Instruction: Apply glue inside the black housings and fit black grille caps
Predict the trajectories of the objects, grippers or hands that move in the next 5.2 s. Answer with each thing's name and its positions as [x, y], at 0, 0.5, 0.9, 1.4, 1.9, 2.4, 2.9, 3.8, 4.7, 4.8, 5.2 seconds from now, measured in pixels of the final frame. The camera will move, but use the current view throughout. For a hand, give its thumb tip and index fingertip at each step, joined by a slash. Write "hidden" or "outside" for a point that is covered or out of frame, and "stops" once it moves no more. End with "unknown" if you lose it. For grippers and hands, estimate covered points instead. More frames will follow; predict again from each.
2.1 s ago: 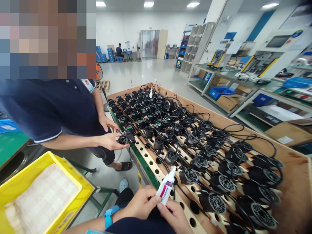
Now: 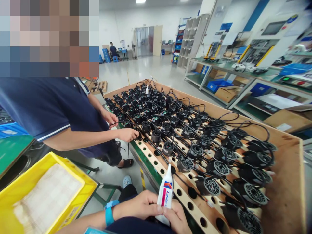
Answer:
white glue tube: [165, 193] [156, 190] [151, 179] [152, 175] [156, 183] [157, 187] [159, 194] [173, 203] [167, 197] [167, 198] [165, 190]
left hand: [165, 211]/[170, 221] [153, 199]/[156, 213] [149, 186]/[150, 197] [151, 177]/[148, 190] [156, 181]/[151, 196] [158, 189]/[155, 203] [160, 192]/[159, 205] [173, 204]/[169, 214] [168, 199]/[164, 204] [169, 199]/[166, 204] [166, 191]/[161, 198]
right hand: [163, 205]/[158, 220] [154, 200]/[156, 215] [150, 185]/[152, 200] [151, 179]/[154, 192] [155, 182]/[159, 196] [156, 189]/[159, 203] [160, 194]/[160, 205] [174, 207]/[169, 212] [166, 203]/[163, 209] [167, 201]/[165, 210] [168, 195]/[164, 202]

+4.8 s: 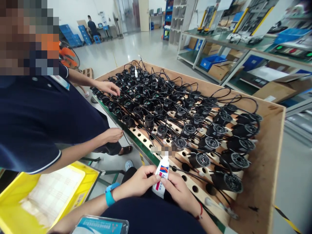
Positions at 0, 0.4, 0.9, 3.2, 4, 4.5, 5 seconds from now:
white glue tube: [161, 176] [159, 170] [161, 162] [151, 171] [148, 168] [146, 166] [143, 154]
left hand: [163, 177]/[161, 181] [159, 171]/[156, 177] [162, 160]/[160, 168] [151, 174]/[148, 180] unknown
right hand: [161, 179]/[160, 187] [161, 174]/[159, 180] [164, 167]/[164, 154] [199, 194]/[217, 190] [166, 169]/[161, 174] [182, 169]/[180, 166] [154, 168]/[153, 157]

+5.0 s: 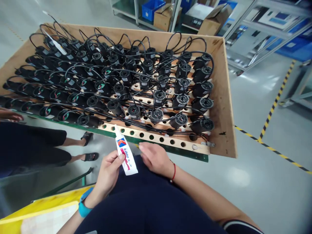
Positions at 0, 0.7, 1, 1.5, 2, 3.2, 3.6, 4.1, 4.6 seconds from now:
white glue tube: [125, 153] [112, 158] [121, 168] [125, 197] [120, 200] [102, 180] [69, 157] [63, 116] [96, 62]
left hand: [125, 155]/[127, 155] [112, 162]/[114, 156] [123, 175]/[122, 165] [127, 208]/[125, 191] [123, 210]/[122, 196] [93, 189]/[109, 184] [50, 161]/[73, 163] [50, 107]/[64, 122] [65, 75]/[68, 79]
right hand: [143, 156]/[136, 147] [186, 155]/[184, 148] [197, 149]/[195, 145] [197, 146]/[193, 145] [199, 146]/[195, 144] [99, 186]/[111, 193] [71, 158]/[75, 168] [73, 111]/[53, 106] [91, 59]/[92, 62]

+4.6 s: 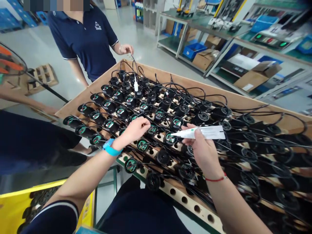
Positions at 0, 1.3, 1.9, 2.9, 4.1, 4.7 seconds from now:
white glue tube: [201, 133] [200, 117] [181, 107] [172, 108] [173, 106] [179, 105]
left hand: [149, 124]/[149, 128] [170, 109]/[170, 110] [164, 106]/[164, 107] stops
right hand: [197, 129]/[188, 125] [192, 115]/[191, 113] [174, 107]/[173, 107] [168, 109]/[167, 112] [169, 107]/[168, 108] [172, 106]/[171, 107]

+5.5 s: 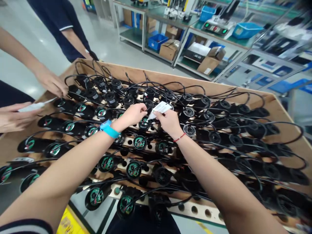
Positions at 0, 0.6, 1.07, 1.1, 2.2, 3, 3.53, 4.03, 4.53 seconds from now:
white glue tube: [160, 110] [156, 111] [160, 111] [160, 111] [167, 107] [152, 114] [149, 115] [148, 116] [159, 111]
left hand: [146, 113]/[145, 114] [146, 113]/[146, 114] [146, 113]/[146, 114] [146, 113]/[146, 114] [140, 116]/[141, 119] [139, 134]/[139, 134] stops
right hand: [154, 112]/[153, 112] [151, 113]/[152, 117] [154, 112]/[153, 113] [155, 112]/[154, 113] [160, 107]/[159, 108] [147, 115]/[147, 117] [145, 115]/[147, 119] [145, 116]/[142, 116] [153, 111]/[153, 113]

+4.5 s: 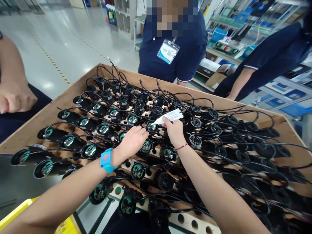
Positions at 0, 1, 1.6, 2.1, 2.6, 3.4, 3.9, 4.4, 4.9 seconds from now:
white glue tube: [168, 118] hidden [173, 122] [167, 119] [167, 119] [209, 136] [233, 145] [216, 145] [182, 142]
left hand: [147, 136]/[146, 138] [130, 121]/[131, 116] [126, 128]/[128, 126] [120, 128]/[122, 127] [120, 131]/[123, 129] [147, 147]/[149, 144] [156, 146]/[154, 143] [154, 141]/[153, 143] [150, 142]/[150, 143]

